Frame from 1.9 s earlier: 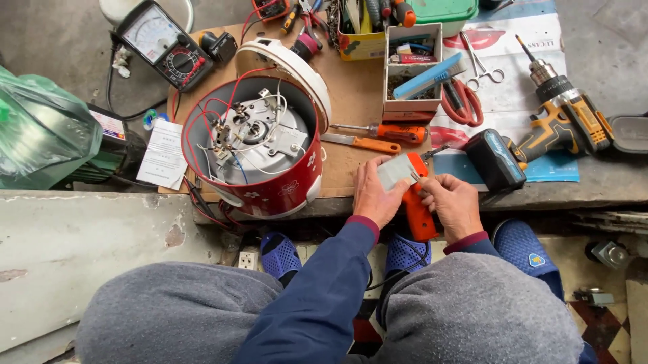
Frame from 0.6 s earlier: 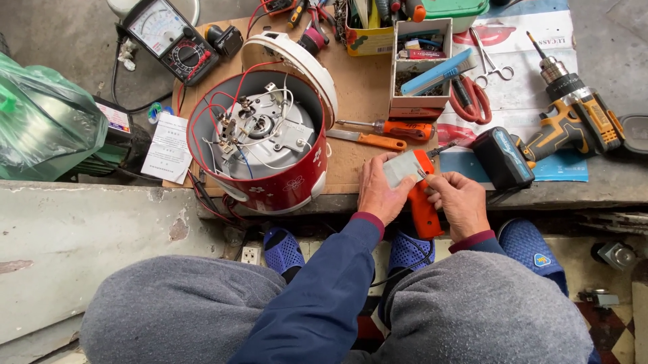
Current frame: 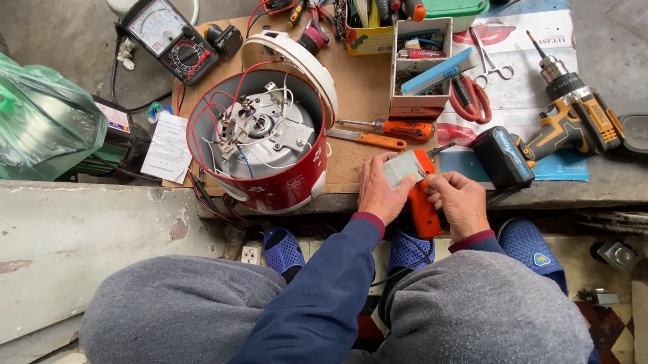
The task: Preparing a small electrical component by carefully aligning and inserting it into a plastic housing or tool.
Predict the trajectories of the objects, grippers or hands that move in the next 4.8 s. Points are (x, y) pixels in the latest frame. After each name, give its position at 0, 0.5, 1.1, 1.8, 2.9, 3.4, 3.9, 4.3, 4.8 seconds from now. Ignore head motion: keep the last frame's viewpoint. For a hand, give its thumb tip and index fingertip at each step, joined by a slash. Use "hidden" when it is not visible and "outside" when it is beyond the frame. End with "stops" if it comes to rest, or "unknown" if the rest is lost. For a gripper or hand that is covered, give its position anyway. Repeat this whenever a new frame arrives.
small metal contact strip: (422, 174) (423, 170) (422, 171) (422, 170) (423, 173) (424, 171) (449, 166) (442, 170) (439, 170)
right hand: (428, 179)/(431, 184) (428, 175)/(431, 181) (429, 175)/(431, 181) (429, 176)/(432, 180) (430, 178)/(432, 183) (430, 175)/(433, 180) (458, 171)/(460, 174) (450, 178)/(461, 173) (447, 179)/(455, 174)

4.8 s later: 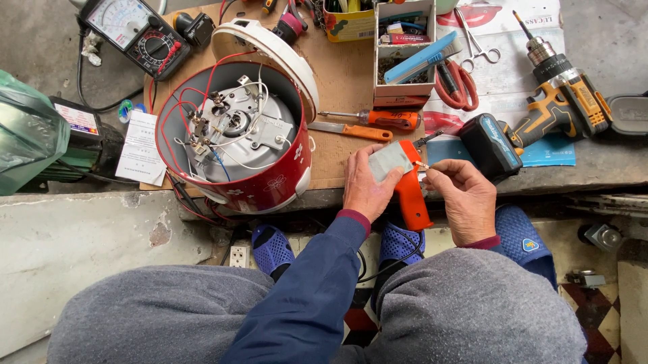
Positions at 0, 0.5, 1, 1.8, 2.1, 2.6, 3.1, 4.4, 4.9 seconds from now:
grey sandpaper piece: (390, 163) (382, 169) (400, 173) stops
small metal contact strip: (421, 165) (448, 161) (417, 181) (365, 215) (366, 218) (366, 215) (367, 215) (365, 212) (364, 209)
left hand: (402, 172)/(379, 148) (395, 165)/(367, 143) (392, 222)/(402, 203) (346, 210)/(368, 207) (353, 219)/(370, 211) (362, 220)/(373, 211) (364, 221)/(371, 210) stops
right hand: (429, 174)/(437, 168) (453, 168)/(461, 159) (408, 233)/(407, 218) (380, 217)/(381, 208) (379, 220)/(380, 211) (380, 219)/(381, 211) (380, 219)/(382, 211) (378, 218)/(379, 208) (375, 218)/(376, 210)

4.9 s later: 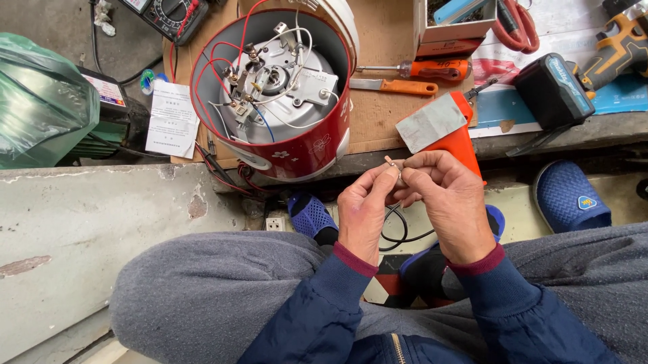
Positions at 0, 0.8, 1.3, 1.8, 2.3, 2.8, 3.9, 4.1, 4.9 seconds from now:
grey sandpaper piece: (431, 123) (431, 123) (431, 123) (431, 126) (485, 134) (451, 155) (434, 153) stops
small metal contact strip: (393, 165) (398, 156) (400, 150) (400, 117) (416, 120) (414, 142) hidden hidden hidden
left hand: (393, 173)/(397, 165) (398, 168)/(400, 158) (406, 165)/(405, 156) (400, 124)/(403, 123) (413, 132)/(411, 125) (410, 149)/(404, 144) stops
right hand: (406, 172)/(406, 164) (407, 166)/(408, 156) (408, 162)/(413, 154) (437, 122)/(462, 125) (490, 115)/(505, 108) (435, 140)/(442, 138) (417, 138)/(432, 146) stops

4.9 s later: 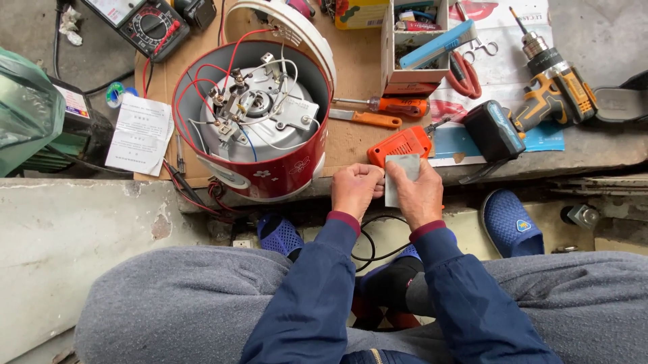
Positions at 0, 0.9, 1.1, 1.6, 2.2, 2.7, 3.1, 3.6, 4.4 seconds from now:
grey sandpaper piece: (403, 180) (405, 181) (404, 180) (404, 181) (404, 179) (404, 177) (402, 177) (412, 169) (409, 174)
right hand: (385, 163)/(399, 172) (385, 162)/(400, 168) (383, 163)/(397, 169) (383, 165)/(398, 172) (385, 164)/(399, 173) (384, 162)/(400, 172) (382, 161)/(400, 173) (394, 150)/(406, 159) (389, 159)/(402, 168)

